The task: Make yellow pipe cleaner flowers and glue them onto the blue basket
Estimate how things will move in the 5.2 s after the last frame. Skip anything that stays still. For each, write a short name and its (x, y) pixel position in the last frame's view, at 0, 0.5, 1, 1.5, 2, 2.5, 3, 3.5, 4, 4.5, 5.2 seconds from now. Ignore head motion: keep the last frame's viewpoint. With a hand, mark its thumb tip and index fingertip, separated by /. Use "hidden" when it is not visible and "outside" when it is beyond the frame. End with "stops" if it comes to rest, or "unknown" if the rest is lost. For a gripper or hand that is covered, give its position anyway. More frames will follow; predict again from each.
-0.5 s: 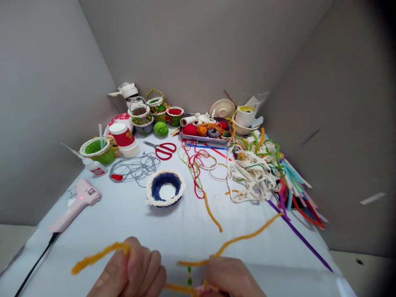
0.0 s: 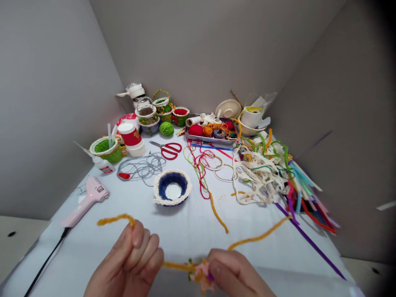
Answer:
pink and yellow pipe cleaner flower: (203, 273) (207, 271) (216, 240) (218, 232) (219, 221) (217, 220) (218, 220) (218, 218) (217, 221) (216, 227) (200, 212)
left hand: (138, 225)/(131, 248) (138, 224)/(131, 249) (133, 232)/(181, 245) (176, 231)/(185, 242) (217, 227)/(214, 221) (211, 219)/(206, 223) (211, 221)/(207, 229) (215, 227)/(211, 228) (213, 233)/(210, 222) (221, 233)/(213, 231) (212, 221)/(209, 216)
right hand: (207, 256)/(207, 290) (212, 253)/(216, 285) (221, 234)/(220, 250) (233, 226)/(216, 228) (232, 223)/(222, 224) (219, 219)/(220, 221) (221, 220)/(222, 220) (222, 217)/(218, 212) (220, 218)/(218, 211) (220, 217)/(222, 223) (213, 236)/(217, 223)

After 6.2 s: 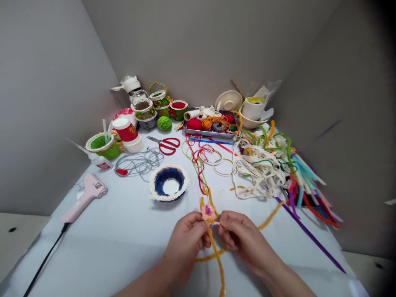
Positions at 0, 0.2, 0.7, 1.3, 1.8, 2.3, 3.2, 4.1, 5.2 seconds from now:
pink and yellow pipe cleaner flower: (209, 213) (208, 213) (211, 216) (210, 214) (217, 221) (210, 213) (210, 215) (208, 206) (223, 226)
left hand: (213, 223)/(209, 228) (213, 222)/(206, 226) (213, 221)/(213, 228) (211, 216)/(210, 223) (215, 225)/(211, 229) (212, 219)/(206, 230) (209, 218)/(207, 226) (216, 225)/(210, 221) (228, 244)/(227, 244)
right hand: (219, 220)/(223, 234) (220, 223)/(217, 218) (217, 226)/(216, 233) (214, 222)/(217, 226) (218, 234)/(225, 242) (226, 228)/(211, 219) (217, 221)/(220, 232) (220, 222)/(226, 239) (222, 225)/(217, 231)

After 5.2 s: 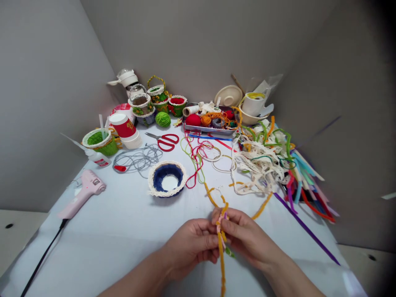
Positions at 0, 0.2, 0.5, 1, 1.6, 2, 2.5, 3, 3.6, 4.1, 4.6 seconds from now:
pink and yellow pipe cleaner flower: (222, 221) (221, 217) (222, 219) (221, 217) (225, 213) (222, 213) (221, 215) (220, 216) (223, 218) (220, 221) (218, 228)
left hand: (226, 239)/(226, 238) (227, 240)/(220, 230) (223, 239)/(218, 234) (210, 227)/(207, 233) (211, 232)/(213, 230) (213, 231)/(215, 221) (213, 219)/(207, 222) (205, 224)/(209, 228) (195, 215)/(200, 218) (204, 221)/(205, 220) (206, 214)/(208, 225)
right hand: (221, 220)/(216, 226) (219, 216)/(214, 220) (219, 221)/(216, 227) (214, 219)/(217, 229) (217, 211)/(217, 221) (219, 212)/(213, 214) (219, 215)/(209, 214) (215, 220)/(209, 221) (221, 221)/(209, 216) (216, 225)/(205, 217) (211, 235)/(202, 210)

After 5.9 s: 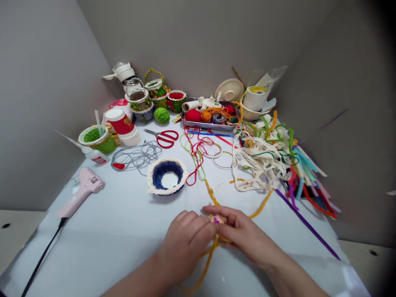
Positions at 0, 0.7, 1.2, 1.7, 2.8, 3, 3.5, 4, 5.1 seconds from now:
pink and yellow pipe cleaner flower: (217, 221) (219, 230) (216, 233) (219, 214) (216, 215) (215, 216) (216, 217) (219, 218) (213, 211)
left hand: (209, 234)/(217, 233) (202, 213)/(203, 215) (198, 210)/(196, 211) (214, 221)/(205, 211) (216, 224)/(211, 225) (215, 225)/(209, 226) (212, 223)/(209, 227) (216, 226)/(209, 236) (205, 222)/(209, 229)
right hand: (211, 224)/(203, 211) (219, 235)/(208, 207) (212, 239)/(207, 212) (218, 220)/(216, 208) (219, 208)/(220, 210) (218, 209)/(218, 209) (213, 217)/(220, 220) (221, 210)/(225, 213) (214, 224)/(210, 220)

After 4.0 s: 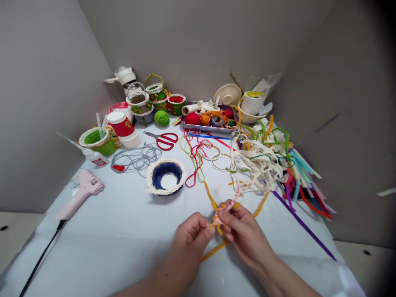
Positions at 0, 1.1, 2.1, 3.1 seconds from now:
pink and yellow pipe cleaner flower: (218, 219) (212, 212) (222, 215) (220, 209)
left hand: (215, 227)/(209, 237) (204, 223)/(209, 231) (215, 222)/(211, 234) (211, 219)/(198, 237)
right hand: (220, 211)/(224, 214) (213, 225)/(209, 221) (226, 204)/(221, 214) (248, 183)/(239, 183)

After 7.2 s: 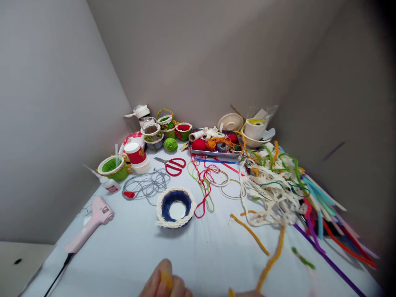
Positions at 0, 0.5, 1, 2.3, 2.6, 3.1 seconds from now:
pink and yellow pipe cleaner flower: hidden hidden (251, 247) (253, 238) (228, 244) (222, 231)

